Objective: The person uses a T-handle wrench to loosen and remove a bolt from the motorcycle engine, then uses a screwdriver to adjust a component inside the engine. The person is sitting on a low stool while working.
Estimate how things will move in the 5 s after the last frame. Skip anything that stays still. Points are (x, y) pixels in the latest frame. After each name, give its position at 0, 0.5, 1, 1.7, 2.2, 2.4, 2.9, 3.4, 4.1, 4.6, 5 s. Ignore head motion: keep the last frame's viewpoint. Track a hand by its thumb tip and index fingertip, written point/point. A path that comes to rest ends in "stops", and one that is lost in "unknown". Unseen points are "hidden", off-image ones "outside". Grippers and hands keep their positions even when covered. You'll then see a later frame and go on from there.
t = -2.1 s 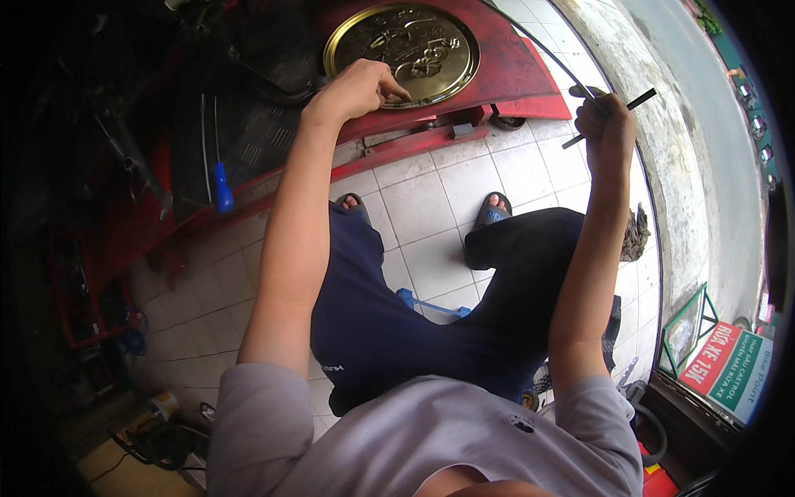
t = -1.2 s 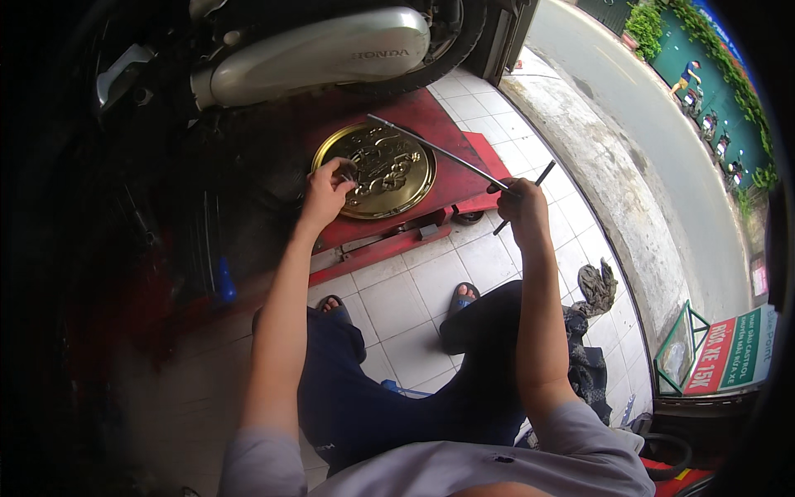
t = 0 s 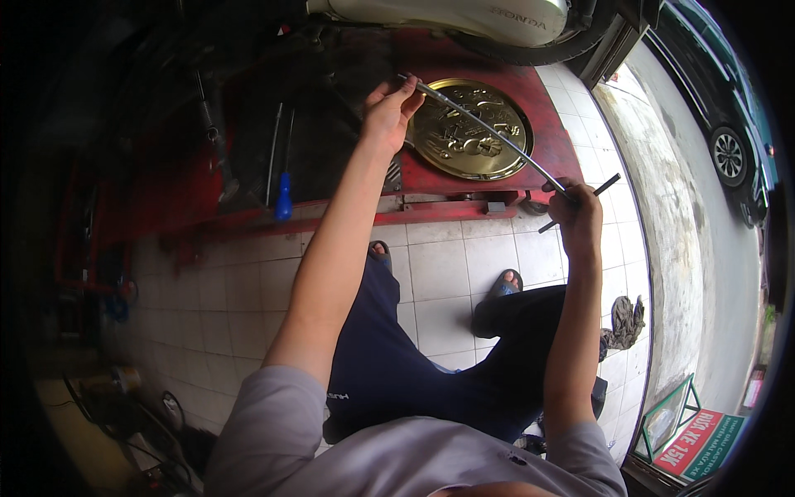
T-handle socket wrench: (503, 139) (460, 123) (425, 118) (411, 103) (377, 114) (372, 112) (378, 114) (361, 122) (368, 113) (388, 110) (384, 113)
small metal bolt: (406, 78) (398, 28) hidden hidden hidden hidden hidden hidden hidden hidden hidden
left hand: (408, 80)/(407, 78) (408, 45)/(401, 37) (390, 42)/(394, 33) (420, 163)/(425, 199) (361, 174)/(357, 179) (376, 174)/(370, 160) (392, 206)/(345, 134) (387, 254)/(355, 190) (355, 179)/(323, 126) (367, 214)/(331, 172) (424, 245)/(410, 189)
right hand: (571, 185)/(550, 185) (496, 187)/(478, 174) (444, 179)/(435, 162) (440, 144)/(443, 125) (421, 151)/(395, 149) (380, 155)/(384, 175) (372, 128)/(373, 144) (363, 108)/(358, 124) (375, 92)/(367, 105) (389, 101)/(382, 115) (385, 98)/(385, 116)

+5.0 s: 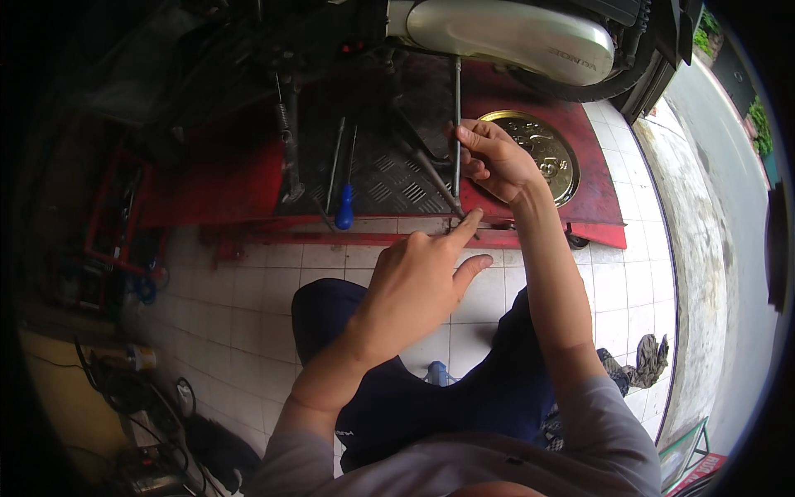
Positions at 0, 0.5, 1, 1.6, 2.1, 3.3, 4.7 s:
T-handle socket wrench: (457, 139) (444, 124) (460, 126) (469, 122) (477, 130) (451, 117) (471, 128)
left hand: (485, 262)/(477, 211) (446, 190)/(434, 143) (504, 234)/(458, 163) (504, 233)/(467, 143) (490, 246)/(473, 206) (477, 230)/(447, 224) (511, 230)/(520, 175)
right hand: (456, 126)/(455, 142) (434, 155)/(440, 169) (457, 138)/(466, 155) (474, 120)/(464, 140) (474, 113)/(463, 124) (459, 109)/(444, 116) (472, 111)/(456, 124)

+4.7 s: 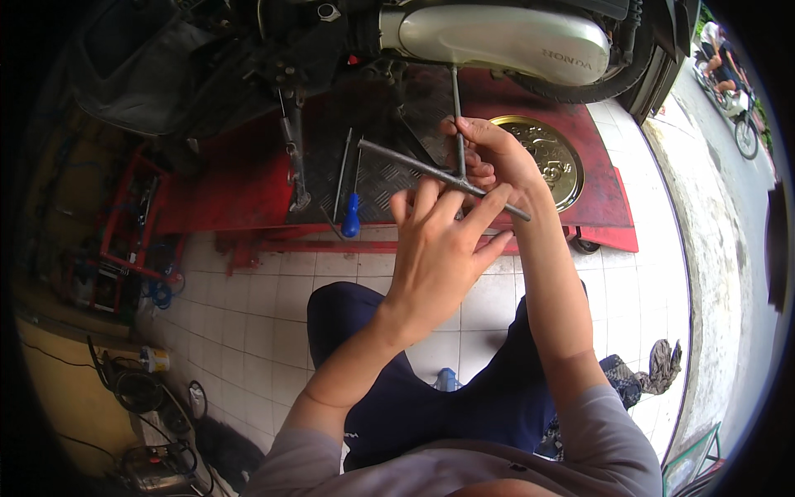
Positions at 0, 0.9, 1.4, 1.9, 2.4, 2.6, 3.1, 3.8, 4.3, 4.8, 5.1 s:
T-handle socket wrench: (460, 134) (452, 138) (493, 151) (615, 195) (639, 200) (638, 194) (633, 176) (614, 179) (566, 187) (560, 185) (553, 178)
small metal bolt: hidden hidden hidden hidden hidden hidden (541, 210) (539, 178) (502, 130) stops
left hand: (504, 234)/(508, 178) (454, 193)/(423, 153) (465, 196)/(468, 187) (479, 165)/(470, 164) (629, 80)/(619, 89) (541, 149)/(540, 140) (534, 209)/(546, 206) (537, 178)/(541, 176) (505, 137)/(505, 134) (510, 139)/(512, 141) (506, 133)/(509, 136)
right hand: (462, 117)/(447, 131) (447, 127)/(443, 146) (486, 138)/(483, 157) (610, 173)/(606, 181) (637, 189)/(637, 200) (636, 185)/(637, 196) (626, 188)/(617, 195) (625, 192)/(614, 218) (590, 203)/(590, 226) (590, 208)/(591, 225) (584, 210)/(584, 226)

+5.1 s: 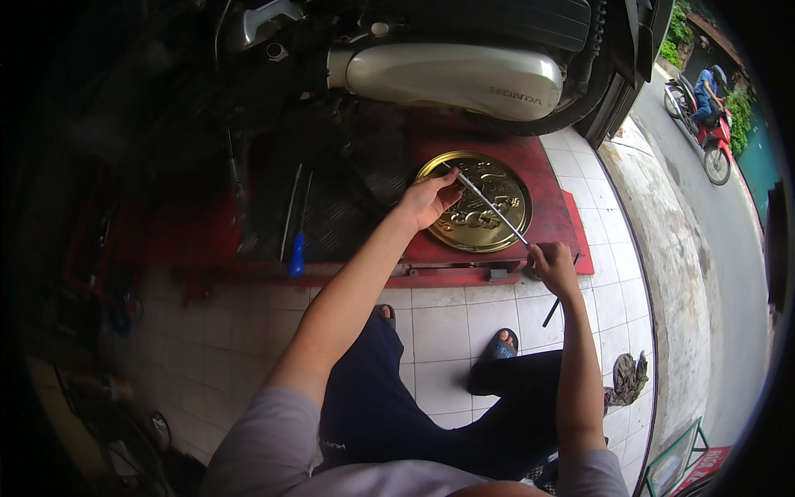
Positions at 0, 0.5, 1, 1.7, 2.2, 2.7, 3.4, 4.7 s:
T-handle socket wrench: (499, 214) (478, 226) (452, 157) (428, 95) (418, 86) (411, 88) (405, 94) (320, 143)
small metal bolt: (447, 165) (435, 144) (388, 37) hidden hidden hidden hidden hidden
left hand: (452, 171)/(455, 173) (452, 153)/(449, 157) (427, 82)/(411, 59) (364, 53)/(373, 45) (364, 47)/(374, 41) (361, 46)/(372, 40) (359, 44)/(373, 35) (331, 88)/(346, 99)
right hand: (531, 244)/(532, 259) (499, 258)/(504, 273) (441, 191)/(456, 212) (410, 103)/(432, 125) (389, 98)/(412, 126) (379, 101)/(404, 127) (367, 108)/(394, 131) (330, 132)/(328, 170)

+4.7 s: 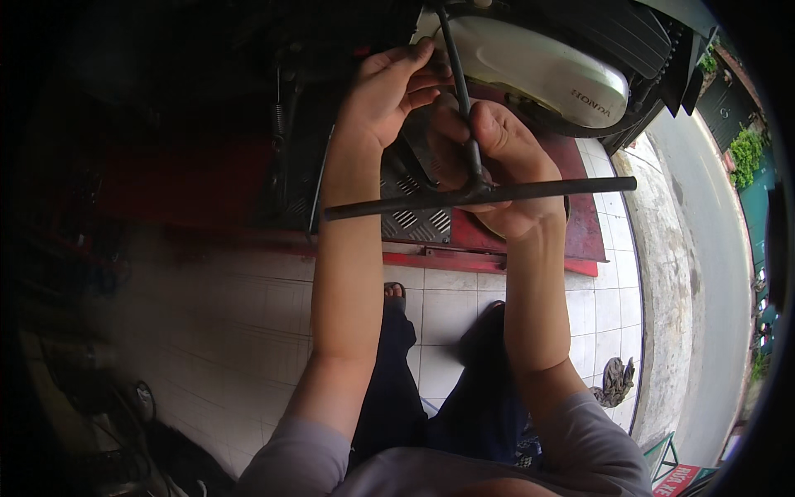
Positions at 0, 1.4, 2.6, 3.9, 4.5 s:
T-handle socket wrench: (465, 106) (454, 76) (456, 76) (453, 78) (466, 66)
left hand: (430, 46)/(440, 62) (461, 264)/(408, 142) (508, 238)/(425, 119) (533, 256)/(527, 149) (470, 121)/(458, 178)
right hand: (488, 99)/(462, 140) (451, 67)/(421, 77) (453, 64)/(422, 67) (450, 61)/(419, 63) (475, 57)/(443, 51)

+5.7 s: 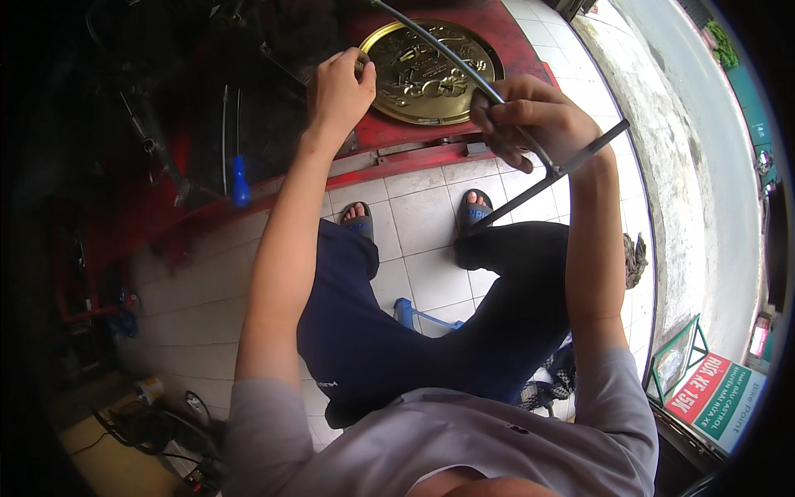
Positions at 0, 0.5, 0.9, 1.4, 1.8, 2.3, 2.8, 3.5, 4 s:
T-handle socket wrench: (478, 82) (546, 69) (549, 89) (550, 85) (556, 86) (523, 76) (462, 81) (390, 81) outside
small metal bolt: hidden hidden hidden hidden (484, 92) (425, 43) (365, 74) outside outside
left hand: (373, 68)/(369, 63) (403, 58)/(400, 47) (442, 59)/(444, 48) (476, 82)/(487, 70) (483, 102)/(491, 89) (428, 45)/(431, 40) (374, 80)/(376, 73) (343, 7)/outside outside
right hand: (497, 113)/(488, 130) (552, 85)/(557, 107) (558, 101)/(569, 117) (564, 99)/(572, 116) (568, 97)/(576, 113) (551, 92)/(566, 109) (497, 85)/(520, 94) (413, 110)/(430, 135) (432, 8)/(452, 48)

